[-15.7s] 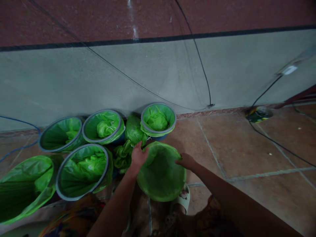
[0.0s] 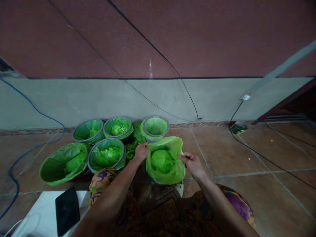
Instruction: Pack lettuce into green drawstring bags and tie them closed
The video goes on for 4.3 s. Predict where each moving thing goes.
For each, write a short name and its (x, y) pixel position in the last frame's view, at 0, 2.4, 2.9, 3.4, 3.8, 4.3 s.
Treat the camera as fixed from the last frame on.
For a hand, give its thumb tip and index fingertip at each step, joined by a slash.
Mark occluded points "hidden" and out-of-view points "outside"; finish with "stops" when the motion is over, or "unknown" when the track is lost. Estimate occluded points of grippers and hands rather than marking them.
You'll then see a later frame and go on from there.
filled green drawstring bag: (165, 161) (162, 160) (162, 158) (161, 154) (165, 155) (165, 154)

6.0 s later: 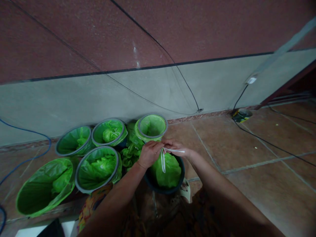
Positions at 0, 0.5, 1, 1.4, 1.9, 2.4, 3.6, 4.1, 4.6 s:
left hand: (161, 147)/(164, 148) (159, 145)/(161, 145) (156, 145)/(160, 144) (157, 145)/(160, 145) (156, 145)/(159, 147) (152, 149)/(152, 152) (162, 144)/(160, 148) (161, 150)/(159, 149) (158, 148)/(161, 144)
right hand: (160, 151)/(161, 151) (163, 144)/(161, 146) (160, 145)/(156, 138) (159, 139)/(159, 143) (175, 125)/(173, 135) unknown

